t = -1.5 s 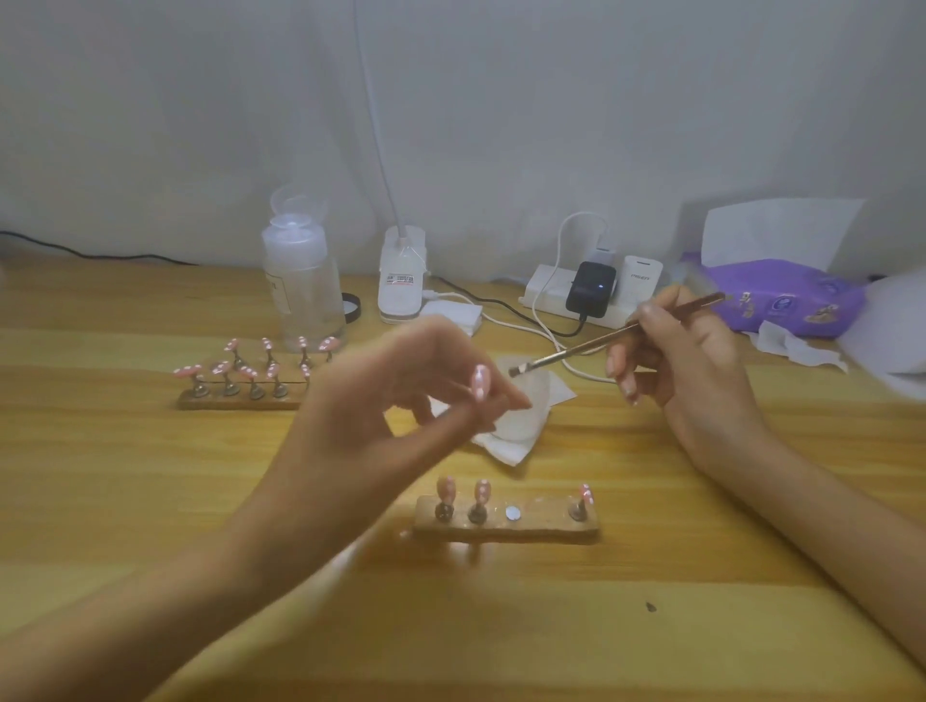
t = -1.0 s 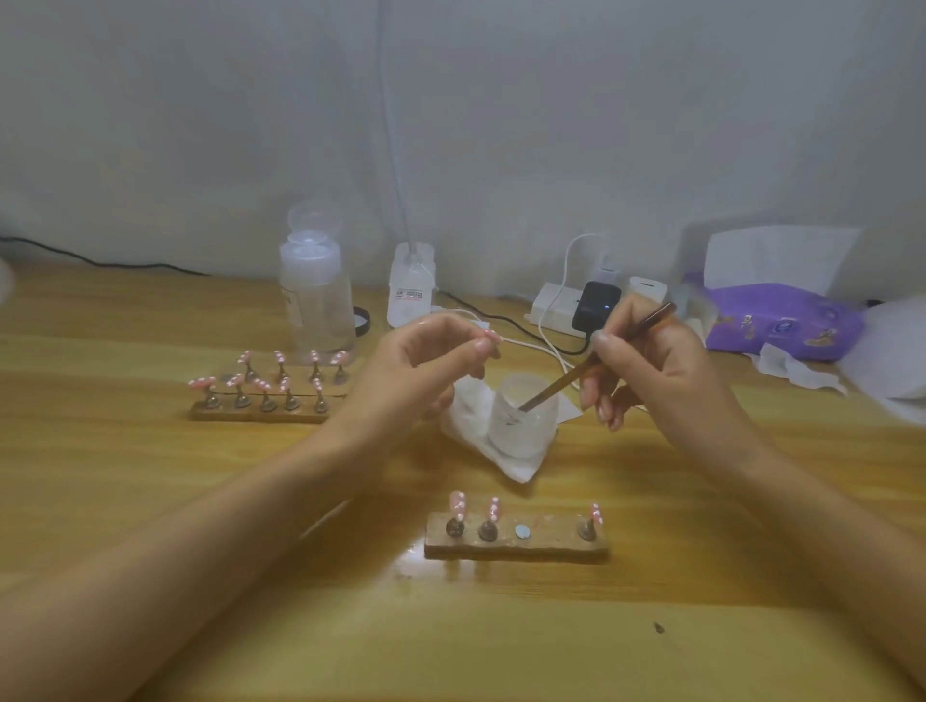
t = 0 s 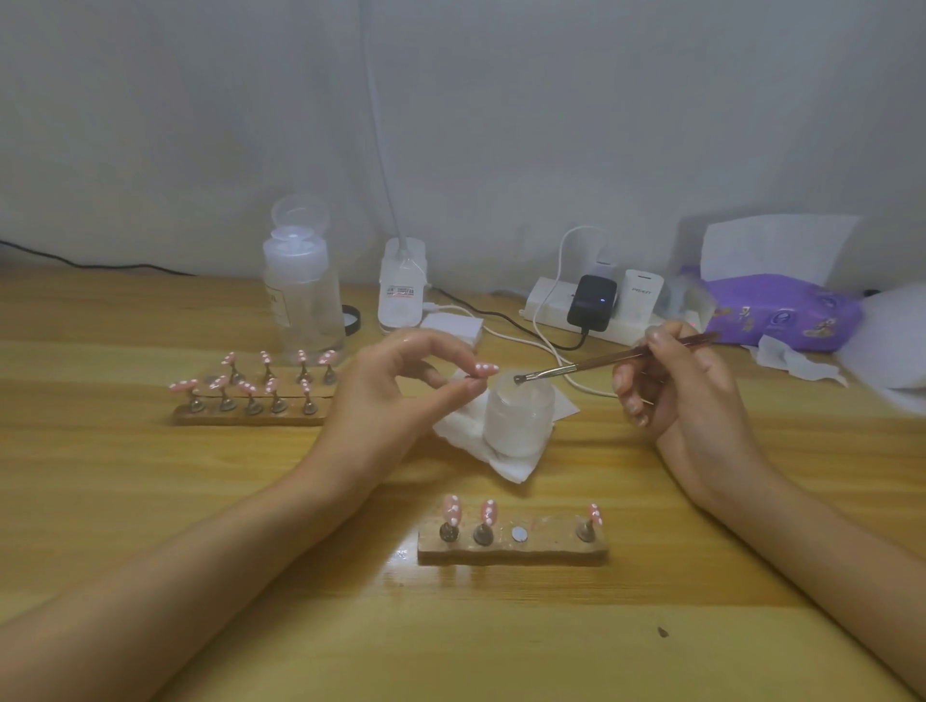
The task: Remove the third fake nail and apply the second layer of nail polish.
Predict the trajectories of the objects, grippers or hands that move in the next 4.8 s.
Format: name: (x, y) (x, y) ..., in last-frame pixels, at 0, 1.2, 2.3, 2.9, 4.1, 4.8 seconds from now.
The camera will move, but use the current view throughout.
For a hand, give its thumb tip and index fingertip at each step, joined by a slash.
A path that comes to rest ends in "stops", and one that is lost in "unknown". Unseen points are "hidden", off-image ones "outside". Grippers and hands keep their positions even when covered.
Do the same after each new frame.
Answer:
brown-handled nail brush: (616, 358) (597, 363) (602, 362) (601, 362) (598, 365) (605, 369)
pink polka-dot fake nail on metal peg: (485, 371) (498, 393) (497, 391) stops
left hand: (488, 378)/(479, 372) (489, 402)/(475, 403) stops
right hand: (649, 326)/(653, 351) (629, 331)/(636, 361) (633, 330)/(640, 359) (634, 331)/(636, 360) (628, 338)/(634, 363) (631, 342)/(639, 364)

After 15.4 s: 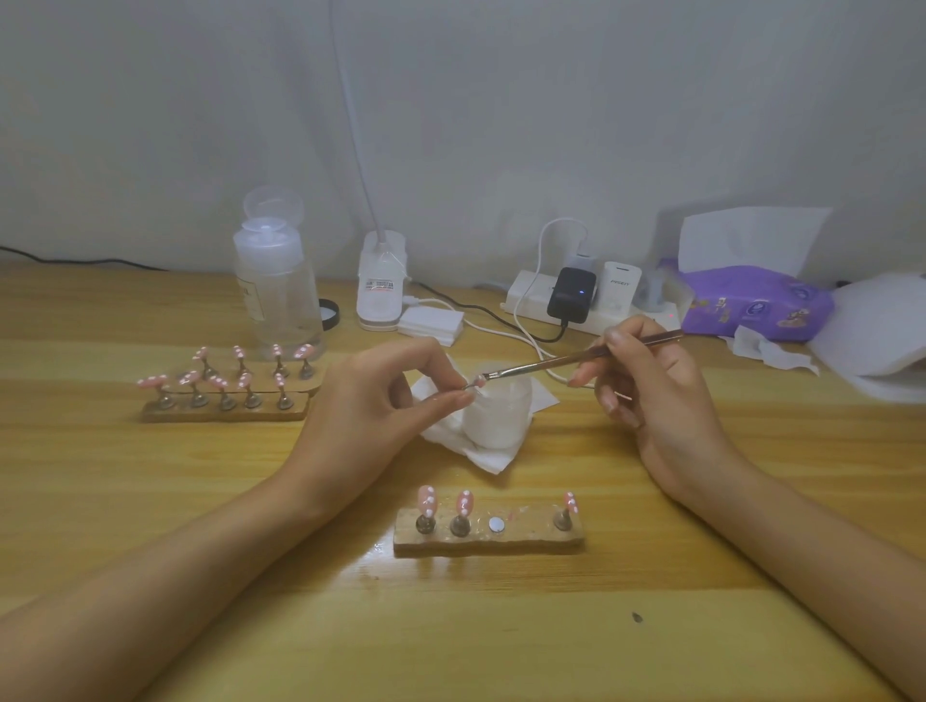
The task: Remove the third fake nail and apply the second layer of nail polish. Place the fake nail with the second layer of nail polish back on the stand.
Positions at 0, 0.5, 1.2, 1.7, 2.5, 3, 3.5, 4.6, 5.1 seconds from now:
brown-handled nail brush: (582, 356) (575, 355) (583, 357) (577, 355) (623, 348) (630, 357) (629, 355) (599, 366) (607, 354)
pink polka-dot fake nail on metal peg: (477, 382) (475, 384) (476, 382) (473, 379) (473, 380) (475, 382) (469, 374) (498, 508) (497, 510)
left hand: (471, 395)/(456, 398) (468, 395)/(454, 397) (469, 394)/(458, 397) (471, 395)/(457, 400) (471, 398)/(456, 400) (476, 397)/(461, 397) (463, 380)/(457, 376) (518, 523)/(521, 500) (592, 542)/(558, 462)
right hand: (608, 326)/(608, 349) (606, 323)/(606, 350) (611, 326)/(612, 351) (608, 324)/(611, 351) (646, 314)/(650, 338) (657, 336)/(652, 327) (681, 331)/(690, 325) (638, 334)/(640, 332) (648, 329)/(652, 325)

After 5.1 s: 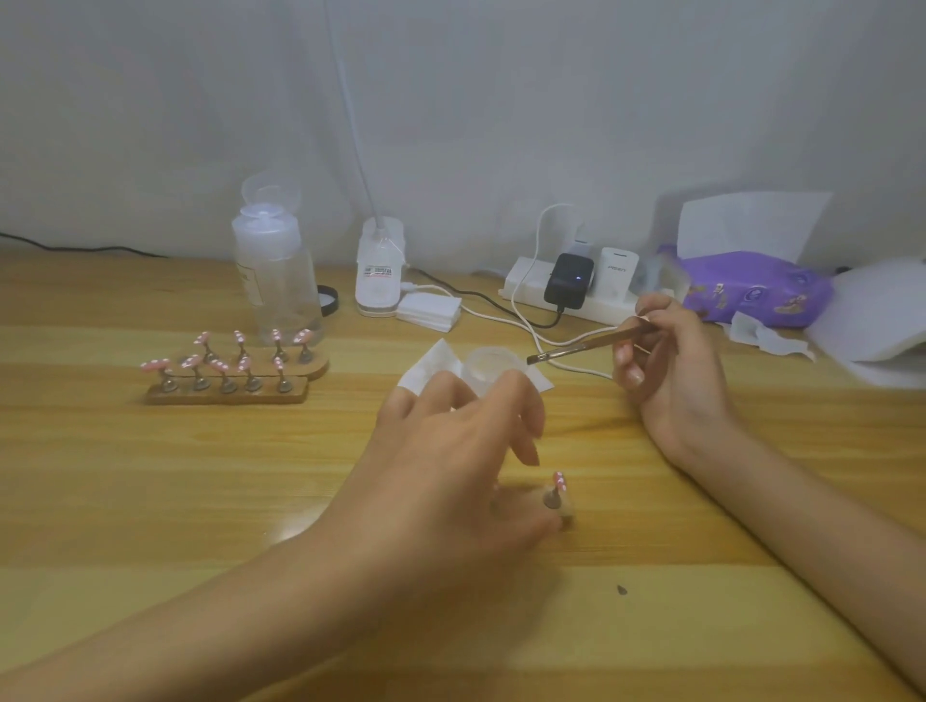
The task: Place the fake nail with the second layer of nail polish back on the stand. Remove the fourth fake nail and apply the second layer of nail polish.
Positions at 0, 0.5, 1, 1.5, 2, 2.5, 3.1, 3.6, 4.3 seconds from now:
brown-handled nail brush: (600, 339) (605, 333) (612, 308) (553, 335) (584, 335) (582, 334) (569, 336) stops
pink polka-dot fake nail on metal peg: (557, 489) (557, 484) (501, 286) (447, 332) (458, 360) (466, 362) (469, 366) stops
left hand: (578, 517)/(546, 441) (579, 478)/(592, 427) (530, 287)/(514, 205) (447, 340)/(432, 290) (461, 363)/(427, 258) (456, 363)/(434, 269) (458, 368)/(447, 290) (457, 371)/(450, 321) (455, 375)/(450, 349)
right hand: (642, 314)/(645, 310) (648, 312)/(644, 305) (635, 277)/(640, 298) (550, 304)/(561, 329) (610, 300)/(610, 323) (611, 300)/(603, 324) (603, 304)/(599, 329) stops

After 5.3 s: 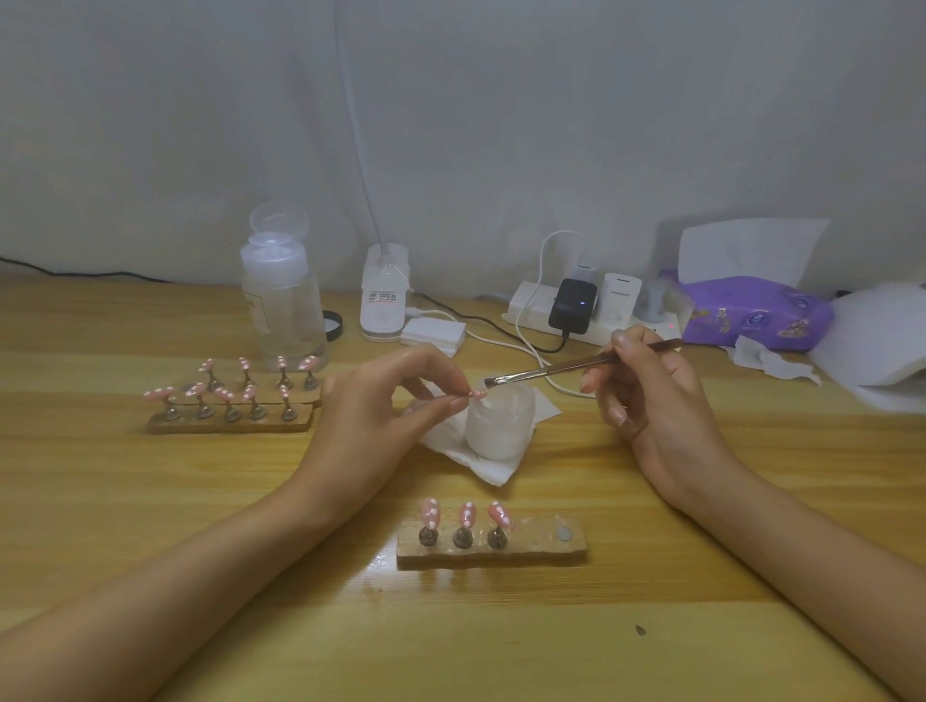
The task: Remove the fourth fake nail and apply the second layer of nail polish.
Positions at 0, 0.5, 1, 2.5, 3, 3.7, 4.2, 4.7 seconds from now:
left hand: (472, 397)/(469, 392) (463, 398)/(462, 395) (462, 396)/(462, 399) stops

